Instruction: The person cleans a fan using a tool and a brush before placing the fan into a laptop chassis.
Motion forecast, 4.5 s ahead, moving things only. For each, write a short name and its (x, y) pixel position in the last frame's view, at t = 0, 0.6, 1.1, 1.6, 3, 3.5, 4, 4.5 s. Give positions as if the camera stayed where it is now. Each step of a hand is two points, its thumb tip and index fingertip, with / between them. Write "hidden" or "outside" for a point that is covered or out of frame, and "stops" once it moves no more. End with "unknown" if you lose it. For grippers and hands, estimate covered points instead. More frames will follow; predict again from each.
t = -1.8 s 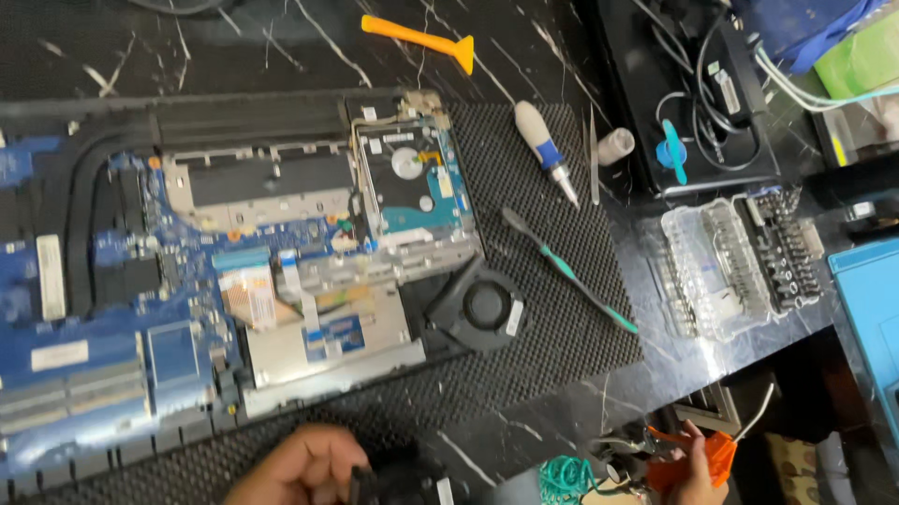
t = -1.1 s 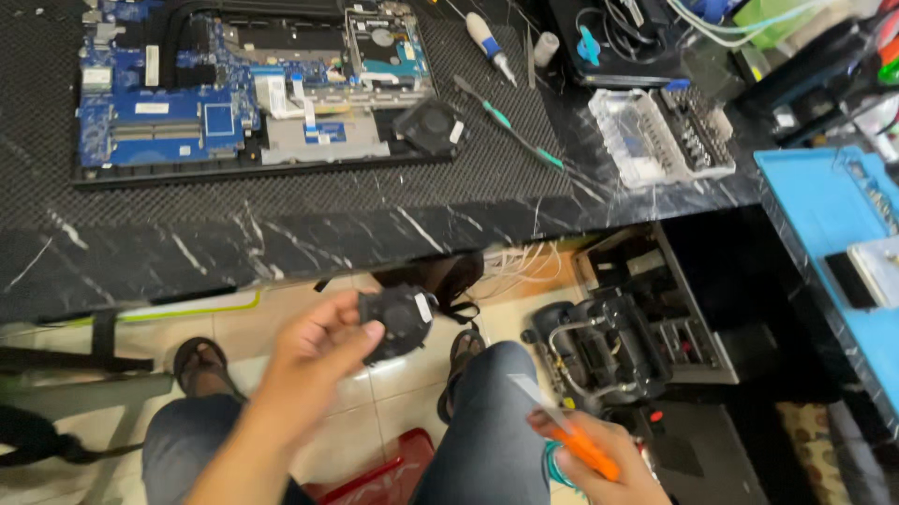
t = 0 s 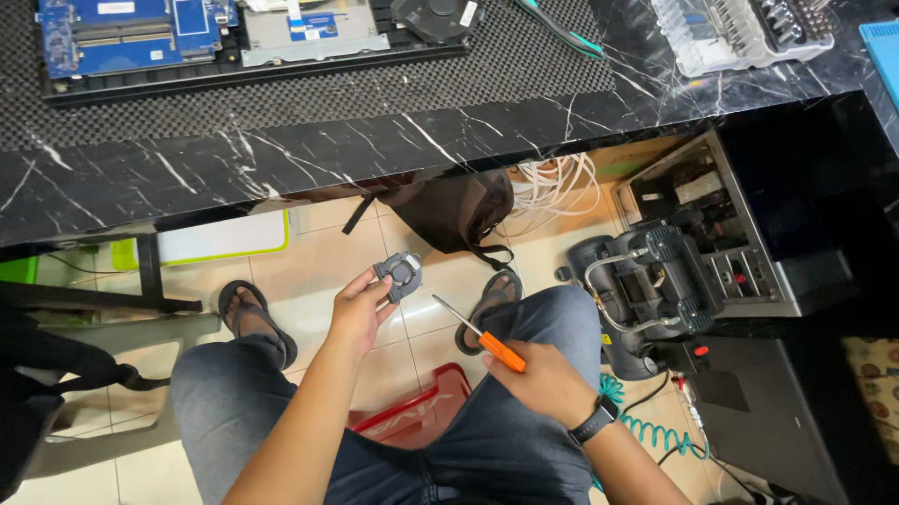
black laptop cooling fan: (399, 275) (417, 278) (415, 293) (419, 296) (417, 295) (414, 301) (410, 290) (412, 287)
orange air blow gun: (501, 352) (514, 338) (510, 353) (516, 340) (512, 347) (512, 351) (504, 325) (502, 326)
left hand: (391, 281)/(383, 266) (410, 289)/(402, 272) (399, 307)/(412, 310) (406, 308)/(412, 313) (412, 303)/(416, 276) (412, 307)/(413, 287) (404, 299)/(411, 297) (407, 297)/(410, 295)
right hand: (488, 359)/(498, 366) (498, 352)/(506, 353) (496, 364)/(502, 366) (500, 356)/(509, 359) (500, 357)/(507, 360) (498, 358)/(511, 364) (489, 346)/(500, 351) (488, 345)/(498, 347)

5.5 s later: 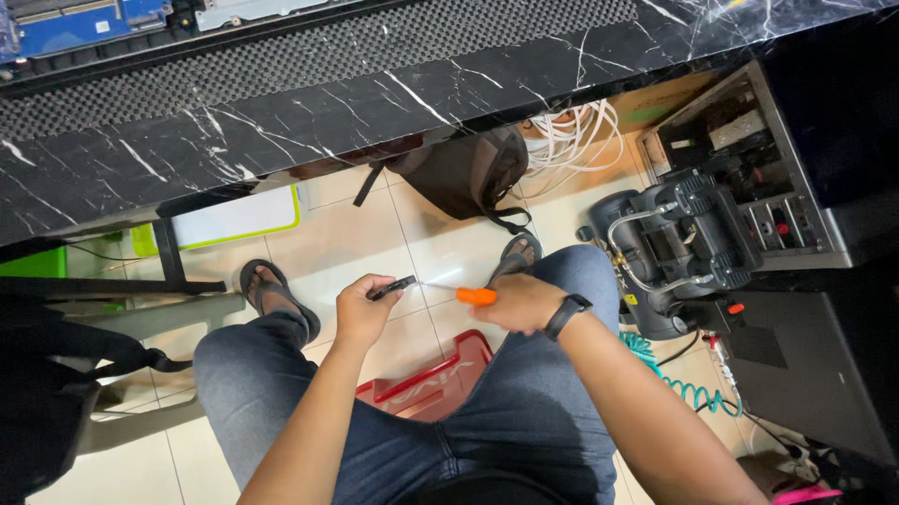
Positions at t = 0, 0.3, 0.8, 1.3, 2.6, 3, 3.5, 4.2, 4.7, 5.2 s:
black laptop cooling fan: (392, 288) (395, 289) (401, 273) (391, 272) (392, 270) (396, 269) (405, 261) (382, 278) (388, 317) (387, 319)
orange air blow gun: (476, 296) (477, 294) (494, 284) (500, 303) (508, 301) (503, 305) (512, 304) (754, 254) (774, 253) (754, 251)
left hand: (401, 294)/(395, 281) (405, 295)/(400, 281) (398, 268)/(384, 259) (374, 265)/(375, 269) (394, 283)/(385, 277) (396, 281)/(389, 276) (405, 274)/(397, 268) (386, 285)/(375, 277) (387, 324)/(373, 317) (386, 327)/(373, 321)
right hand: (471, 319)/(490, 320) (469, 319)/(499, 333) (479, 313)/(498, 319) (480, 330)/(497, 331) (485, 327)/(497, 321) (481, 331)/(499, 327) (502, 325)/(512, 324) (734, 259)/(738, 244) (779, 236)/(779, 247) (751, 233)/(753, 242)

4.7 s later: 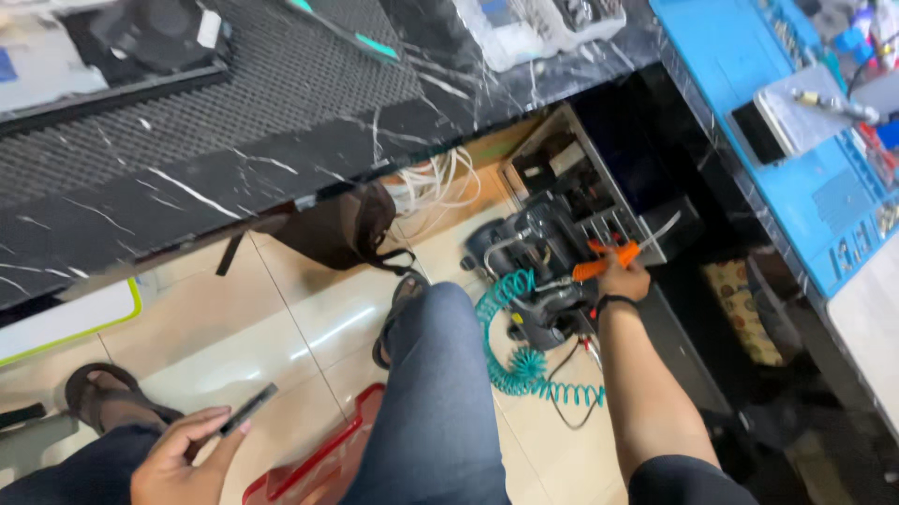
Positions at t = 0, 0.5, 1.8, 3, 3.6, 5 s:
black laptop cooling fan: (246, 411) (245, 414) (114, 493) (124, 502) (153, 482) (153, 442)
orange air blow gun: (611, 260) (592, 260) (579, 288) stops
teal and gray toothbrush: (337, 28) (337, 28) (253, 284) (257, 445) (246, 498) (200, 462)
left hand: (246, 420)/(227, 416) (244, 424)/(227, 422) outside/(80, 503) outside outside/(127, 503) (104, 483)/(107, 483)
right hand: (609, 247)/(612, 255) (589, 247)/(593, 254) (337, 279)/(330, 256) (308, 437)/(300, 412) (303, 461)/(304, 435) (257, 437)/(267, 425)

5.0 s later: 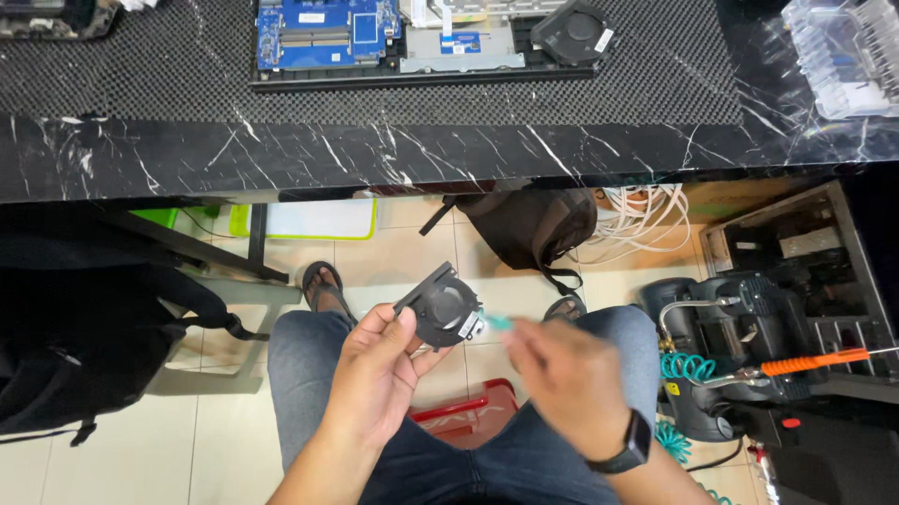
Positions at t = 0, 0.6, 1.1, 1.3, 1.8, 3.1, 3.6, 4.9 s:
black laptop cooling fan: (441, 307) (434, 310) (434, 276) (434, 259) (410, 226) (470, 333) (474, 331) (419, 287)
teal and gray toothbrush: (499, 324) (513, 324) (476, 340) (496, 329) (481, 331) (538, 344) (524, 289) (515, 312)
left hand: (409, 317)/(409, 319) (400, 319)/(406, 318) (405, 306)/(396, 291) (406, 285)/(410, 270) (388, 267)/(388, 249) (433, 340)/(434, 288) (453, 361)/(468, 334) (394, 328)/(415, 309)
right hand: (516, 334)/(515, 332) (522, 339)/(522, 321) (504, 346)/(504, 326) (515, 333)/(513, 307) (514, 335)/(513, 307) (514, 374)/(495, 317) (496, 319)/(493, 329) (533, 344)/(526, 332)

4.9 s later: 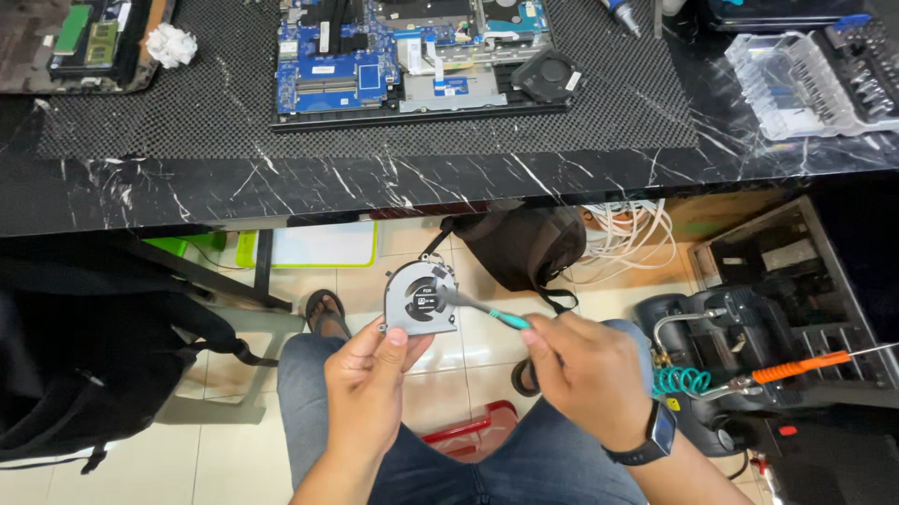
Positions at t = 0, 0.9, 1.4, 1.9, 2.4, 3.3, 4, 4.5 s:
black laptop cooling fan: (421, 297) (431, 297) (450, 300) (477, 361) (444, 330) (433, 305) (413, 309) (443, 337)
teal and gray toothbrush: (508, 318) (509, 321) (511, 282) (492, 303) (534, 328) (508, 320) (702, 159) (678, 85)
left hand: (401, 334)/(418, 318) (404, 331)/(422, 320) (419, 321)/(439, 318) (435, 361)/(467, 336) (423, 342)/(428, 325) (413, 328)/(423, 326) (397, 330)/(405, 330) (428, 351)/(427, 348)
right hand: (526, 346)/(519, 336) (536, 331)/(525, 311) (503, 314)/(507, 320) (488, 327)/(496, 353) (547, 350)/(543, 363) (521, 339)/(524, 337) (699, 199)/(699, 181) (696, 116)/(707, 117)

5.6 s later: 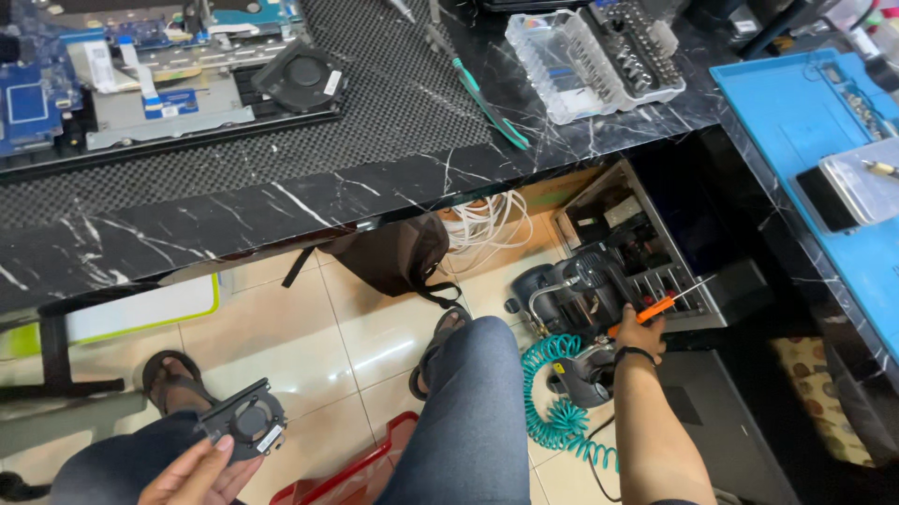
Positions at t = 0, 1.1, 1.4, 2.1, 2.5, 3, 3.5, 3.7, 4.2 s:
black laptop cooling fan: (246, 422) hidden hidden (258, 424) (254, 406) (252, 369) (283, 357) (285, 354) (293, 355)
orange air blow gun: (652, 311) (658, 312) (651, 345) (461, 407) (456, 417) (434, 466) (380, 449) (390, 441) (406, 421)
right hand: (630, 307)/(662, 317) (654, 301)/(666, 302) (651, 342)/(671, 315) (468, 419)/(447, 383) (454, 421)/(446, 391) (427, 475)/(430, 464) (382, 454)/(400, 452) (392, 437)/(418, 445) (404, 427)/(428, 441)

